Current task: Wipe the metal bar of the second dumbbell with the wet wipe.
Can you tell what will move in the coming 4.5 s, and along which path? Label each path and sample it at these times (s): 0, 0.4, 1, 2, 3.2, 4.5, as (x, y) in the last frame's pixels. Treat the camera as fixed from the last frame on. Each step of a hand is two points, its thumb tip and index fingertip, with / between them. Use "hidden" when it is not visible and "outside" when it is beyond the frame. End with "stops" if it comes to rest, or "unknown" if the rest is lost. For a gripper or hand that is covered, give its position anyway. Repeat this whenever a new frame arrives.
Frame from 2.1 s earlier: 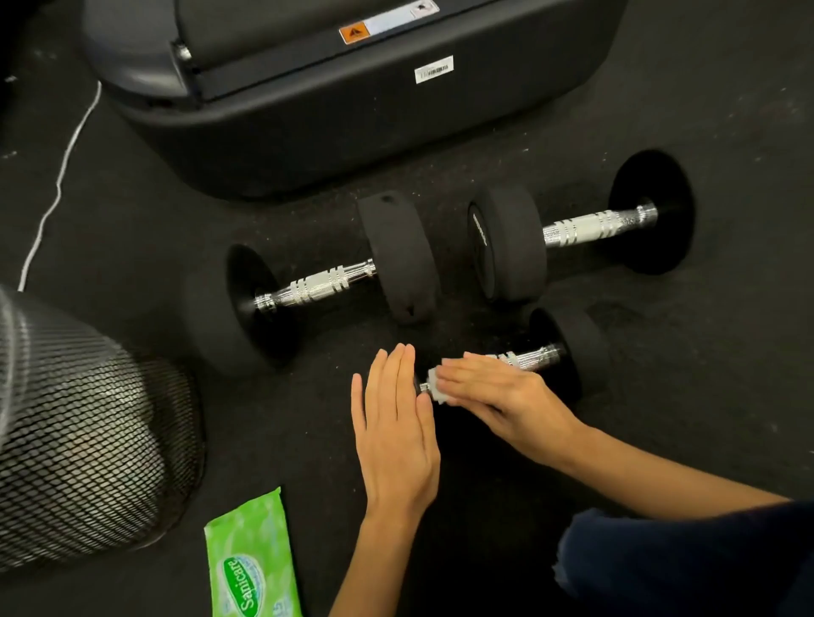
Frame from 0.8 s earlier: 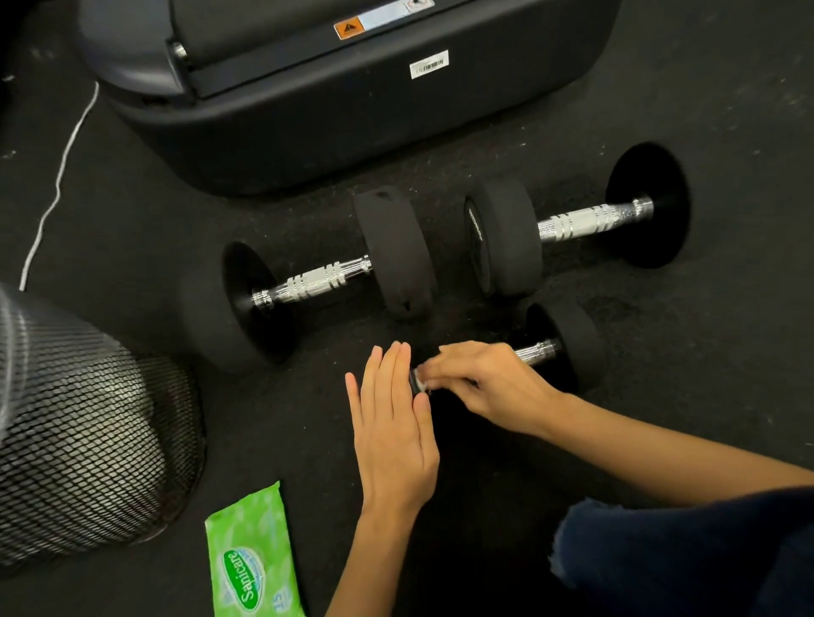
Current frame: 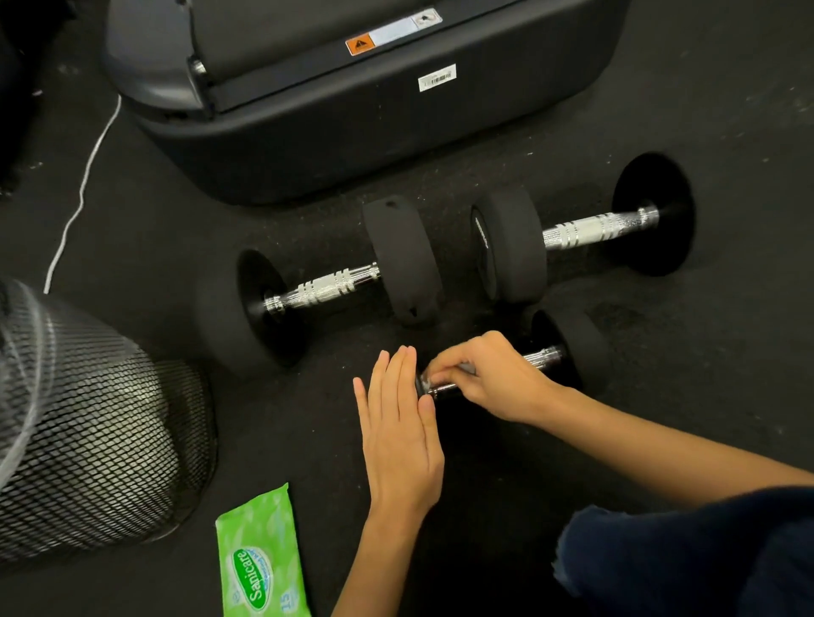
white wet wipe: (430, 379) (426, 381) (436, 383) (437, 381) (435, 405) (446, 443)
small black dumbbell with chrome bar: (488, 371) (487, 370) (488, 372) (485, 362) (500, 398) (511, 428)
left hand: (422, 391)/(410, 348) (421, 388)/(410, 346) (421, 391)/(410, 349) (413, 373)/(409, 331) (422, 410)/(412, 367) (442, 469)/(421, 419)
right hand: (438, 374)/(421, 374) (447, 394)/(426, 382) (455, 393)/(431, 381) (459, 397)/(431, 380) (441, 399)/(432, 399) (465, 448)/(446, 435)

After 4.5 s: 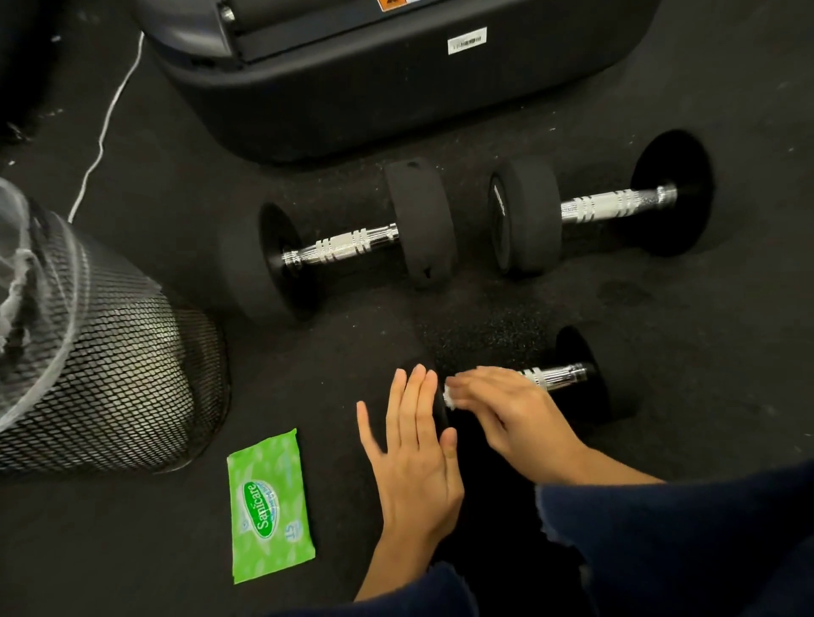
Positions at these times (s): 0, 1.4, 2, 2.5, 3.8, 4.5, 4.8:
white wet wipe: (450, 397) (457, 371) (443, 357) (471, 369) (537, 338) (545, 326) (565, 349)
small black dumbbell with chrome bar: (514, 385) (506, 353) (506, 351) (507, 352) (491, 334) (498, 336) (498, 334)
left hand: (445, 418)/(428, 373) (426, 357)/(423, 319) (428, 352)/(425, 315) (428, 353)/(425, 316) (510, 347)/(539, 301) (532, 338)/(533, 306) (542, 361)/(548, 318)
right hand: (469, 402)/(450, 390) (470, 391)/(451, 377) (441, 339)/(440, 342) (488, 382)/(466, 368) (567, 308)/(588, 259) (569, 315)/(584, 273) (571, 310)/(585, 269)

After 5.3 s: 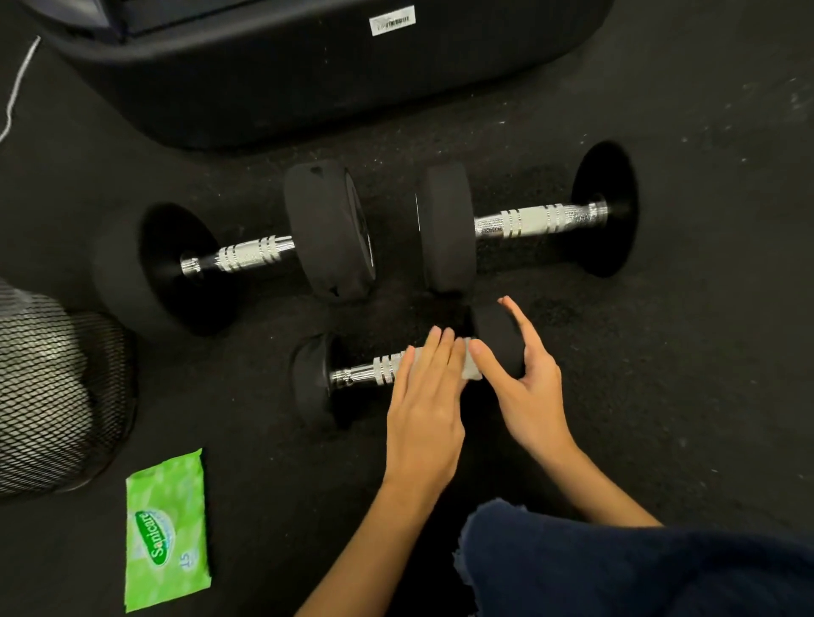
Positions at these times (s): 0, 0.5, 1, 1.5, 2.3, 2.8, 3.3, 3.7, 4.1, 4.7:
white wet wipe: (469, 365) (465, 343) (466, 356) (468, 344) (462, 345) (471, 366) (457, 382) (450, 384) stops
small black dumbbell with chrome bar: (402, 366) (403, 367) (404, 369) (401, 353) (404, 360) (407, 384) (409, 387) (409, 393) stops
left hand: (452, 379)/(455, 341) (443, 362)/(450, 351) (444, 380)/(454, 336) (435, 360)/(447, 315) (452, 363)/(453, 328) (451, 382)/(461, 344) (455, 410)/(465, 362) (457, 409)/(467, 368) (460, 416)/(470, 377) (460, 409)/(469, 368)
right hand: (475, 348)/(505, 297) (476, 353)/(506, 298) (476, 353)/(508, 300) (464, 309)/(498, 283) (471, 334)/(507, 287) (481, 385)/(517, 317) (486, 396)/(517, 326) (485, 407)/(519, 332) (486, 405)/(497, 344) (484, 402)/(498, 344)

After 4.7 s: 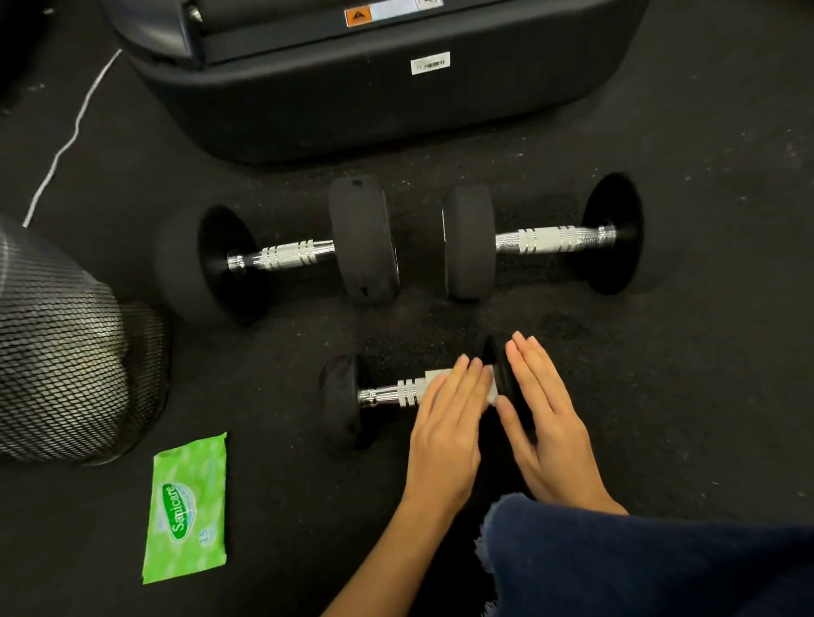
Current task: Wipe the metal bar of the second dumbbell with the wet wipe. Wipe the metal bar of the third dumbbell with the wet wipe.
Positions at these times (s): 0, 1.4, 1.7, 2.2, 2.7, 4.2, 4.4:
white wet wipe: (463, 384) (497, 325) (558, 267) (504, 239) (507, 259) (502, 246) (505, 240)
left hand: (473, 405)/(484, 367) (485, 297)/(485, 259) (472, 174)/(491, 174) (478, 177)/(478, 169) (479, 218)/(482, 198) (473, 173)/(483, 177) (473, 174)/(482, 177)
right hand: (497, 397)/(512, 344) (500, 322)/(465, 310) (578, 257)/(545, 258) (506, 250)/(498, 220) (521, 268)/(502, 248) (518, 269)/(492, 231) (521, 259)/(498, 225)

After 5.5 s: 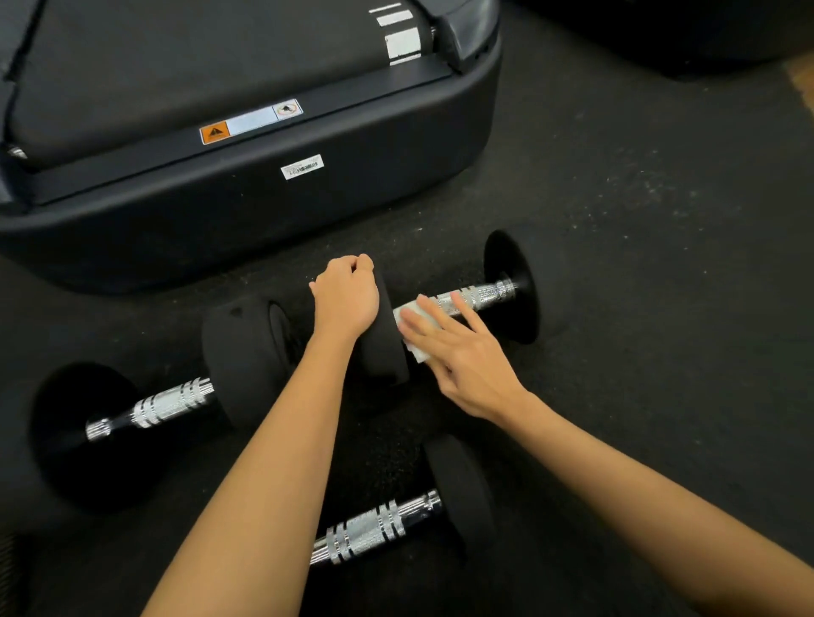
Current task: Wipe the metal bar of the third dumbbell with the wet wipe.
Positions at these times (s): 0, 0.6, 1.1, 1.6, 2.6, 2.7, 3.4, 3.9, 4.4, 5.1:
white wet wipe: (413, 329) (412, 318) (419, 321) (414, 318) (428, 354) (430, 353) (413, 341) (419, 357) (416, 349) hidden
medium black dumbbell with chrome bar: (446, 304) (446, 299) (451, 301) (451, 308) (464, 334) (465, 332) (464, 334) (464, 333) (462, 332) (450, 328)
left hand: (358, 255)/(379, 275) (358, 253)/(371, 279) (358, 255)/(373, 280) (357, 261)/(374, 267) (371, 314)/(378, 290) (371, 314)/(378, 290) (370, 312)/(378, 289) (369, 312)/(377, 289) (369, 307)/(379, 286) (464, 331)/(459, 266)
right hand: (436, 352)/(402, 320) (435, 336)/(403, 302) (446, 338)/(413, 310) (421, 321)/(404, 302) (426, 322)/(408, 302) (428, 341)/(410, 312) (411, 324)/(411, 337) (430, 351)/(405, 333) (423, 340)/(410, 328) (467, 324)/(463, 305)

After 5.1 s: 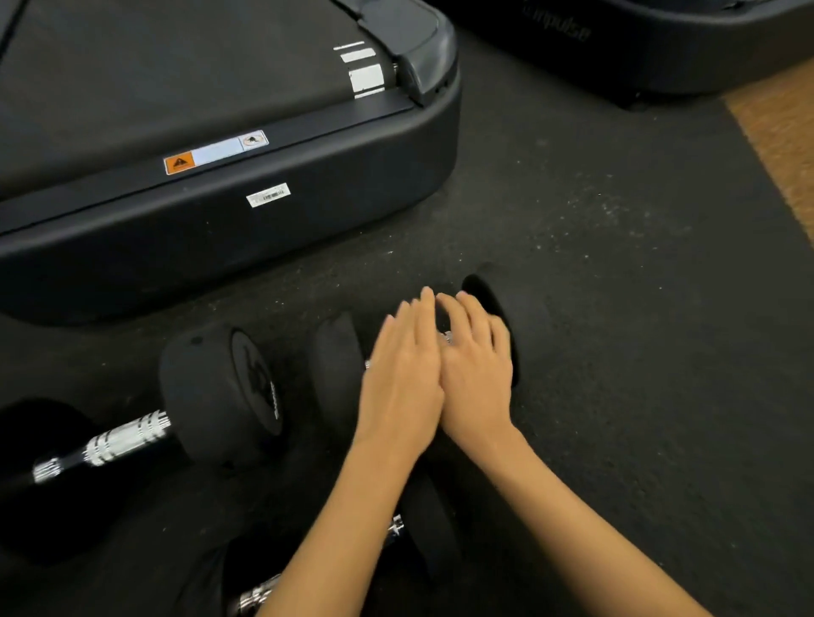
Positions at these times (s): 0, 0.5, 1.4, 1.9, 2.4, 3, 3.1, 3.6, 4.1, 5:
white wet wipe: hidden hidden (460, 339) (472, 339) (462, 343) (475, 334) (478, 331) (476, 325) (479, 334) (484, 331)
left hand: (427, 354)/(420, 291) (421, 375)/(407, 332) (447, 355)/(444, 335) (457, 348)/(456, 341) (454, 347)/(440, 336) (469, 320)/(466, 343) (467, 335)/(467, 343) (461, 329)/(459, 337) (466, 339)/(456, 336) (467, 349)/(462, 318)
right hand: (432, 347)/(428, 328) (485, 313)/(524, 279) (486, 312)/(521, 283) (490, 319)/(525, 289) (491, 320)/(525, 286) (490, 321)/(527, 287) (489, 319)/(525, 286) (485, 309)/(521, 280) stops

